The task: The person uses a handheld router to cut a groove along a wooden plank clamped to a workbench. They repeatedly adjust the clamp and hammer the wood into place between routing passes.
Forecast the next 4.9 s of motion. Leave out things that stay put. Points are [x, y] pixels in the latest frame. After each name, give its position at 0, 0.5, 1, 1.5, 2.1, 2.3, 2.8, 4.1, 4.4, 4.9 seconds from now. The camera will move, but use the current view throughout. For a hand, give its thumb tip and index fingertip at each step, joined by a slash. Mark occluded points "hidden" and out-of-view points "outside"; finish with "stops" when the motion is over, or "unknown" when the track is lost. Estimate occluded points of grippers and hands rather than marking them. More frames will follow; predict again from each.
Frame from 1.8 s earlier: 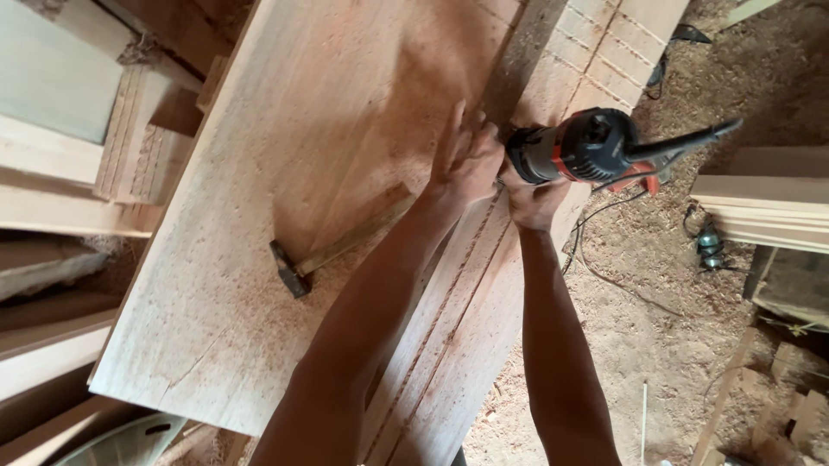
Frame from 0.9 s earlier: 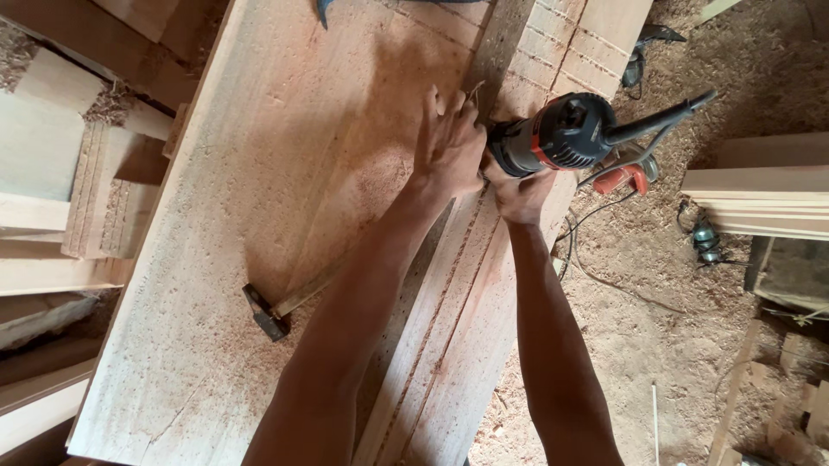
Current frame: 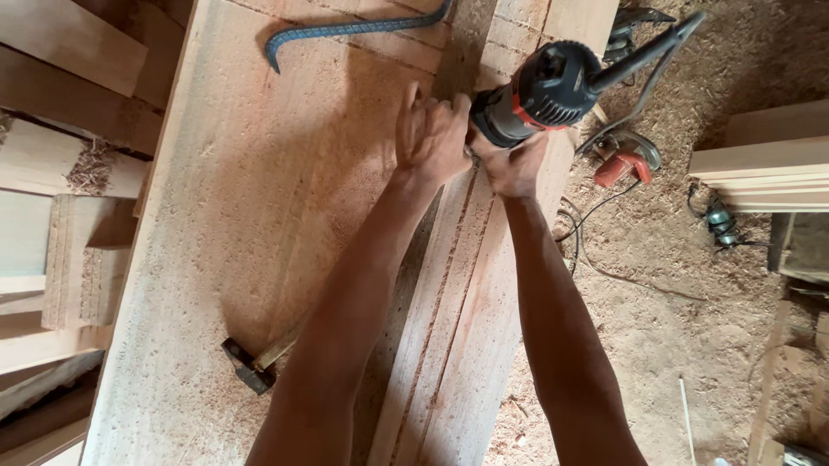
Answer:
handheld trim router: [531, 96] [534, 80] [539, 64] [541, 64] [538, 59] [543, 56] [548, 57] outside outside outside
left hand: [456, 150]/[455, 109] [456, 140]/[447, 100] [460, 131]/[451, 92] [457, 127]/[455, 96] [461, 116]/[459, 78] [455, 115]/[459, 44] [468, 120]/[473, 10] [479, 65]/[457, 47] [479, 58]/[451, 46] [473, 42]/[449, 29]
right hand: [473, 127]/[478, 107] [471, 116]/[485, 92] [471, 103]/[489, 76] [473, 98]/[487, 79] [476, 91]/[487, 69] [476, 93]/[494, 65] [476, 89]/[493, 69] [485, 30]/[515, 4] [478, 19]/outside [476, 13]/outside

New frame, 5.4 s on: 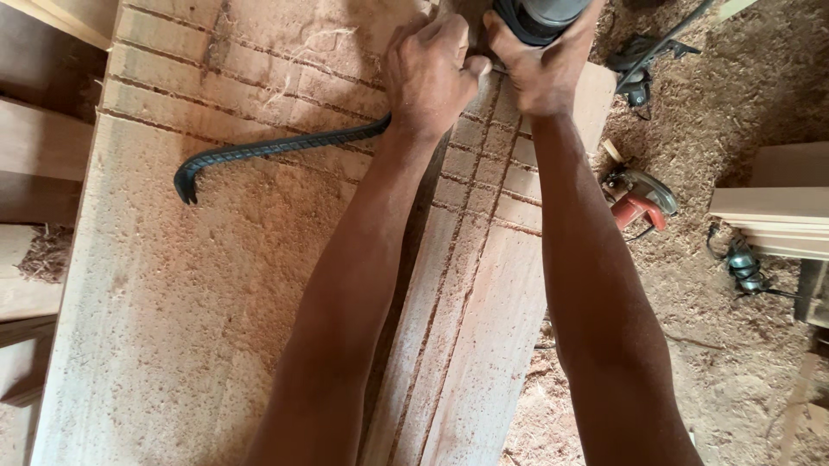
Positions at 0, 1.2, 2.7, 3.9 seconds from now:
handheld trim router: [544, 10] [669, 360] outside [154, 438]
left hand: [480, 55]/[457, 53] [363, 247]/[346, 226] outside [180, 407]/[185, 404]
right hand: [489, 28]/outside [633, 301]/[623, 264] outside outside

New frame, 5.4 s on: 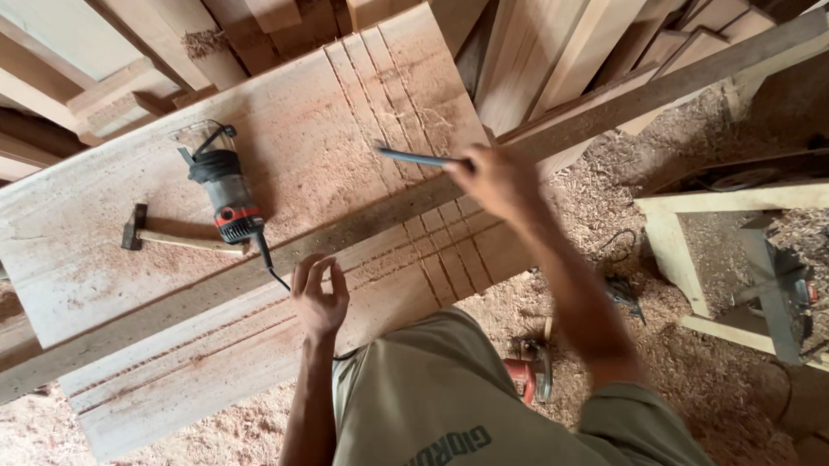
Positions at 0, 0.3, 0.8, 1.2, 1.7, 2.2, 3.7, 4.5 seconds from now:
blue rebar pry bar: [427, 159] [509, 158] [551, 179] [548, 152] [546, 140] [544, 151] [186, 311] [220, 308]
left hand: [332, 264]/[332, 261] [375, 223]/[376, 221] [413, 208]/[397, 192] [416, 207]/[400, 191] [409, 211]/[398, 190] [420, 237]/[412, 217] [101, 356]/[140, 355] [104, 352]/[140, 343]
right hand: [451, 166]/[463, 166] [537, 155]/[539, 144] [567, 173]/[582, 160] [570, 147]/[592, 122] [570, 132]/[586, 112] [568, 169]/[592, 168] [105, 357]/[124, 354] [168, 336]/[193, 327]

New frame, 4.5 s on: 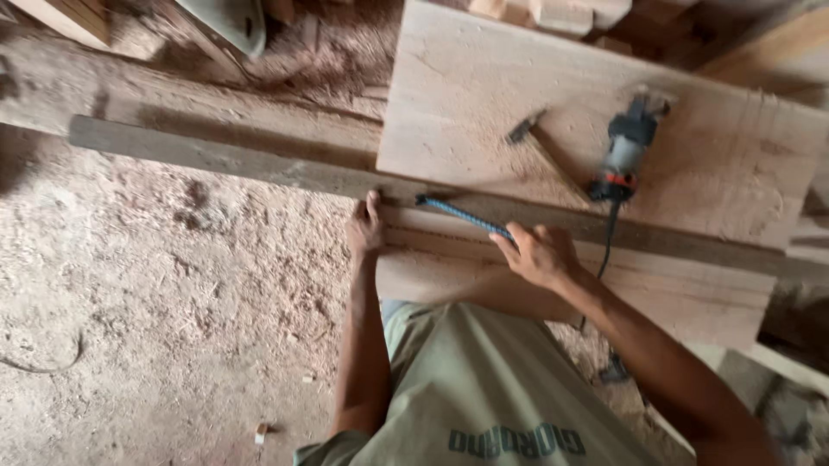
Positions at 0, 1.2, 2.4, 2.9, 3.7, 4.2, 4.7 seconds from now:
blue rebar pry bar: [477, 223] [478, 220] [497, 206] [475, 134] [491, 125] stops
wooden-handled hammer: [549, 158] [549, 158] [549, 158] [549, 158] [498, 171] [447, 208] [447, 208]
left hand: [370, 192]/[371, 197] [412, 191]/[413, 190] [407, 187]/[407, 185] [405, 189]/[406, 186] [415, 192]/[410, 188] stops
right hand: [498, 236]/[516, 242] [496, 239]/[512, 244] [516, 235]/[522, 234] [503, 157]/[506, 154] [499, 188]/[493, 178] [458, 229]/[465, 201] [463, 227]/[466, 204]

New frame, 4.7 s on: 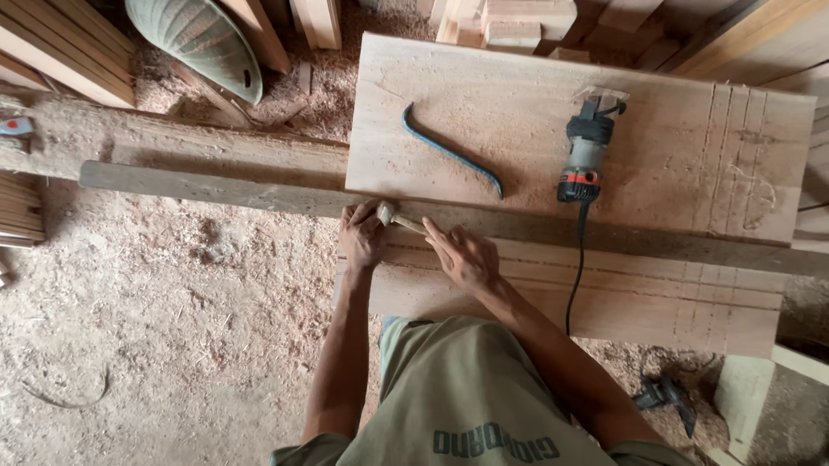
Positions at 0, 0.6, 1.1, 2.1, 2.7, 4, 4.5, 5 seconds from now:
wooden-handled hammer: [412, 225] [427, 217] [490, 283] stops
long dark wooden guide strip: [573, 230] [572, 229] [599, 224] [597, 202] [599, 198] [625, 196] [612, 192] [582, 197]
left hand: [388, 208]/[387, 207] [389, 207]/[389, 208] [482, 228]/[482, 211] [500, 203]/[500, 170] [491, 206]/[491, 171] [516, 207]/[515, 169] [498, 201]/[499, 167] [489, 211]/[485, 182]
right hand: [430, 243]/[428, 220] [441, 238]/[445, 211] [557, 270]/[558, 265] [681, 226]/[702, 202] [683, 221]/[701, 195] [708, 212]/[731, 190] [699, 215]/[729, 187] [701, 211]/[699, 186]

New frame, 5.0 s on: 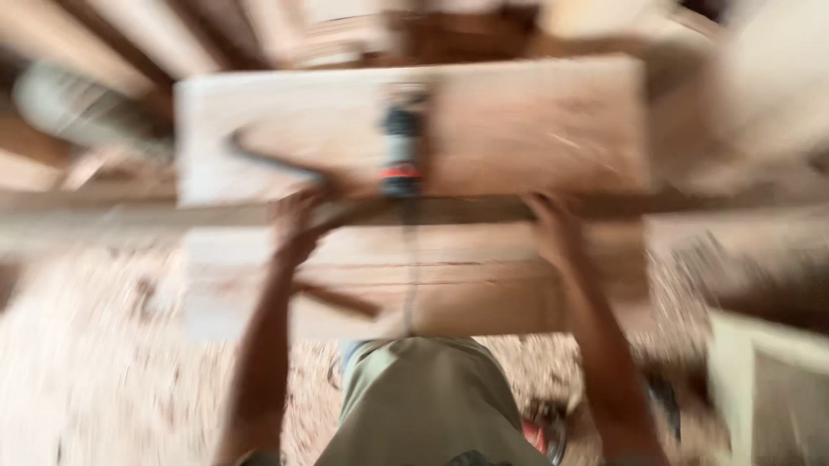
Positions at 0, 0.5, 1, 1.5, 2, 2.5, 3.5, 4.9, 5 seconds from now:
long dark wooden guide strip: [417, 210] [405, 227] [420, 219] [419, 219] [419, 219] [417, 215] [422, 215] [425, 207] [426, 208]
left hand: [333, 227]/[325, 198] [341, 240]/[337, 206] [345, 222]/[344, 204] [353, 231]/[337, 207] [350, 228]/[329, 202] [344, 225]/[329, 196] [346, 227]/[345, 200] [355, 214]/[351, 190] [354, 216]/[351, 189]
right hand: [536, 219]/[528, 193] [516, 241]/[515, 205] [503, 236]/[511, 199] [509, 233]/[514, 198] [515, 227]/[519, 194] [527, 230]/[529, 195] [526, 228]/[527, 192] stops

